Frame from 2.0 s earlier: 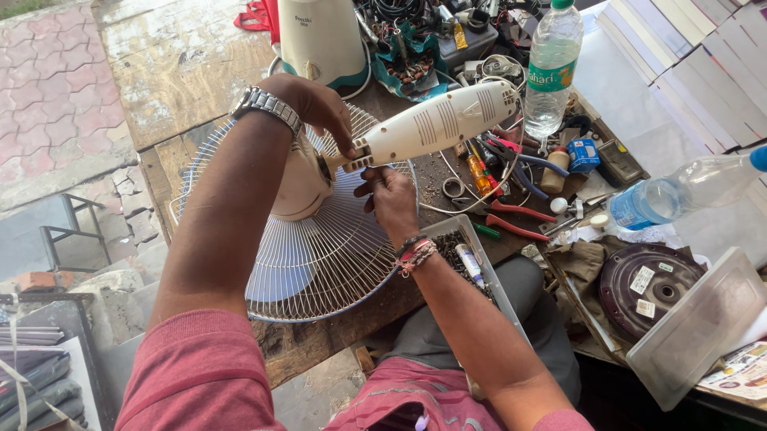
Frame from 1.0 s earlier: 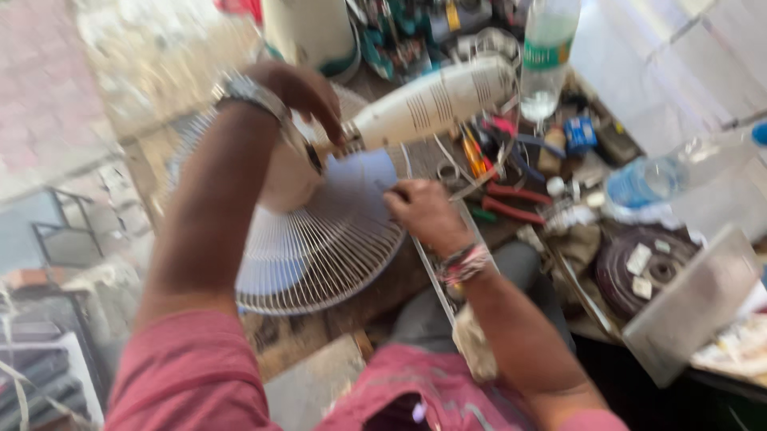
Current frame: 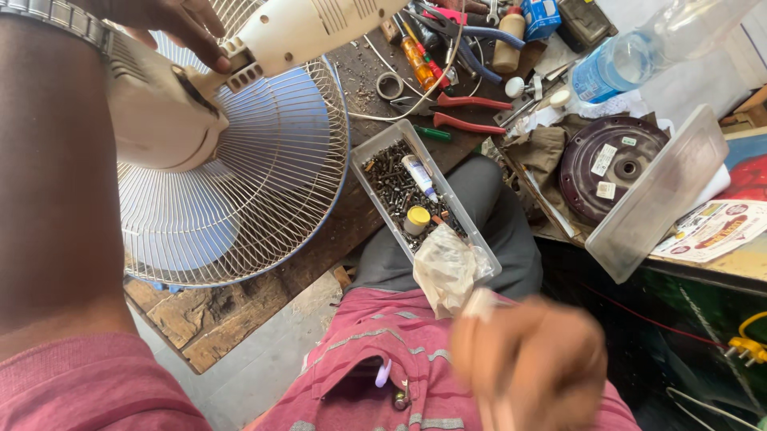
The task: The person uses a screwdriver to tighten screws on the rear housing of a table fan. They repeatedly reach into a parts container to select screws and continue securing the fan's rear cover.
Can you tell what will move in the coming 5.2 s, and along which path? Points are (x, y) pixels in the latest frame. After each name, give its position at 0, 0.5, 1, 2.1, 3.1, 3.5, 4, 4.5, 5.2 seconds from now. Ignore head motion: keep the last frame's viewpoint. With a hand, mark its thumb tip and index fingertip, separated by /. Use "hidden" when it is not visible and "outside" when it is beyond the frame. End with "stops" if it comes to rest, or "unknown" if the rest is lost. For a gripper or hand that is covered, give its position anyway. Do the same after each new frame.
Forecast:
left hand: (201, 67)/(235, 57) (208, 64)/(197, 32) (208, 66)/(199, 35) (219, 68)/(216, 45) (211, 60)/(209, 43) (210, 62)/(210, 43) (212, 64)/(215, 40) (214, 66)/(214, 44) (212, 65)/(209, 44)
right hand: (512, 397)/(502, 387) (405, 161)/(402, 149) (400, 177)/(389, 173) (399, 166)/(392, 154) (252, 106)/(258, 94) (258, 96)/(260, 85) (246, 87)/(248, 78) (249, 88)/(250, 94) (240, 89)/(253, 91)

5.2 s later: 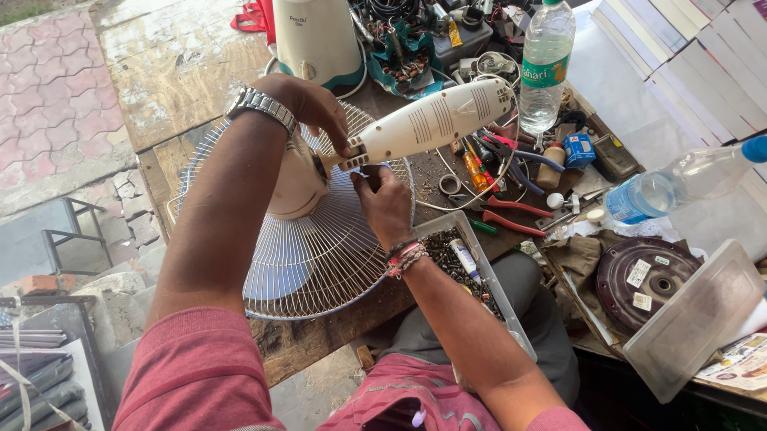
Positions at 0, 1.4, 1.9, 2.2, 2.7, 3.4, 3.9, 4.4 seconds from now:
right hand: (358, 172)/(362, 175) (357, 165)/(363, 175) (356, 165)/(359, 176) (352, 165)/(358, 171) (352, 160)/(357, 174) (416, 134)/(413, 132) (412, 133)/(413, 128) (510, 377)/(500, 346)

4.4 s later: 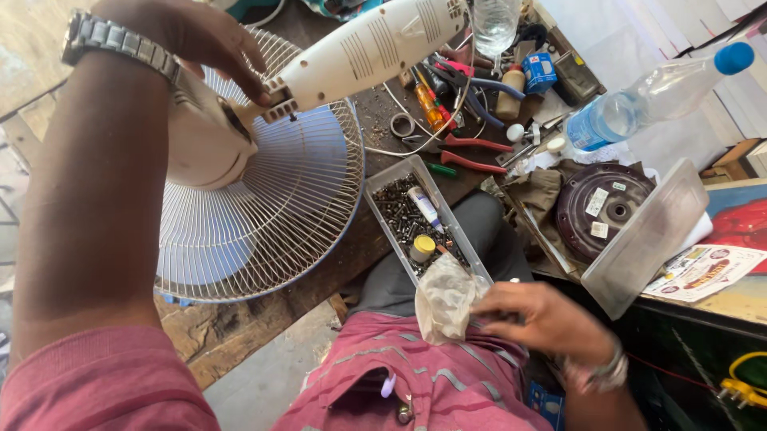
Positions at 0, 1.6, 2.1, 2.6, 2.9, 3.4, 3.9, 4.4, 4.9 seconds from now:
crumpled whitish plastic bag: (447, 299) (444, 275) (436, 279) (465, 285) (446, 282) (450, 289) stops
left hand: (268, 100)/(265, 84) (253, 112)/(258, 90) (237, 105)/(257, 91) unknown
right hand: (480, 331)/(468, 303) (457, 306)/(442, 295) (455, 313)/(430, 289) (489, 272)/(478, 264) (477, 299)/(453, 291) (404, 194)/(405, 192) (403, 191)/(398, 188) (392, 208)/(388, 198) (385, 202)/(383, 198)

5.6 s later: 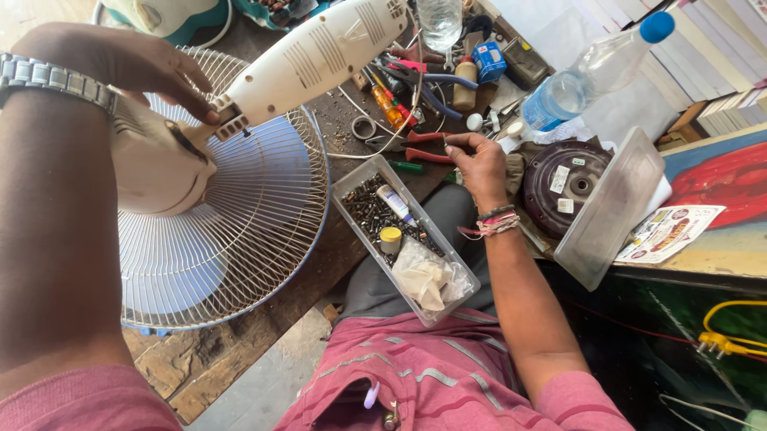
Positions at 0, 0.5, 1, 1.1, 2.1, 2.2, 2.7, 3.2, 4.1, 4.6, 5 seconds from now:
orange-handled screwdriver: (379, 95) (379, 95) (379, 95) (379, 95) (379, 95) (379, 95) (382, 84) (406, 143) (319, 204) (312, 204) (309, 206)
right hand: (445, 148)/(445, 140) (445, 150)/(444, 144) (439, 155)/(441, 146) (424, 166)/(426, 154) (406, 128)/(405, 122) (393, 114)/(392, 106) (390, 100)/(396, 70) (424, 175)/(429, 150) (344, 228)/(333, 228) (329, 225)/(315, 221) (323, 223)/(314, 221)

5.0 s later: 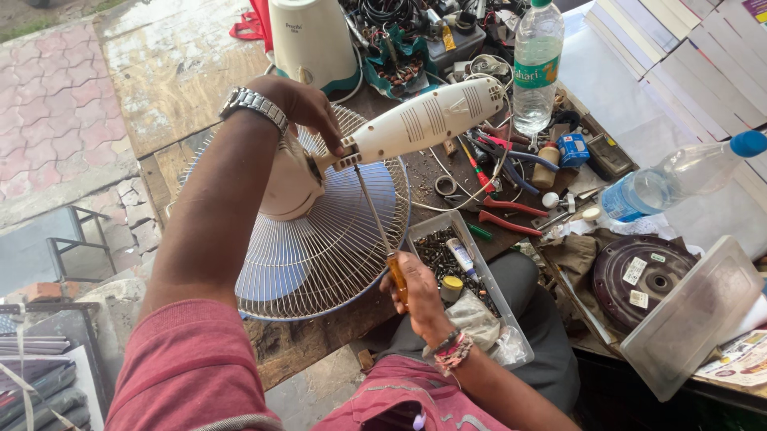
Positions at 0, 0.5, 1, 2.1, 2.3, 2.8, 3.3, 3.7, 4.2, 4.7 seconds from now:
orange-handled screwdriver: (387, 245) (389, 250) (395, 236) (369, 190) (379, 192) (486, 231) (466, 195) (459, 219) stops
small dark screw: (356, 168) (356, 168) (356, 168) (349, 172) (354, 174) (447, 238) hidden hidden hidden hidden
right hand: (399, 261)/(390, 258) (399, 253)/(391, 246) (389, 254)/(399, 233) (352, 168)/(350, 176) (352, 181)/(354, 187) (458, 238)/(459, 228) (468, 212)/(472, 199) (515, 199)/(517, 194) (496, 202)/(498, 197) (356, 184)/(354, 175)

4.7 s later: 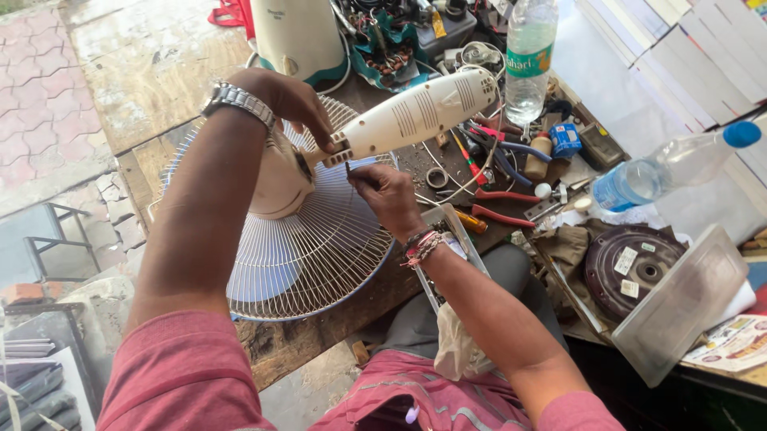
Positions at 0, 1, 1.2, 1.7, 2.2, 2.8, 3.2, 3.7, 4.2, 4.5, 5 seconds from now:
orange-handled screwdriver: (457, 214) (457, 214) (457, 214) (457, 214) (457, 214) (457, 214) (457, 214) (457, 214) (455, 214) (455, 213) (497, 213)
right hand: (351, 182)/(349, 172) (337, 170)/(347, 165) (341, 165)/(346, 168) (341, 162)/(344, 171) (337, 163)/(343, 171) (338, 163)/(343, 170) (340, 166)/(348, 172) (349, 171)/(358, 178) (469, 227)/(471, 208) (468, 235)/(465, 207) (500, 240)/(511, 222)

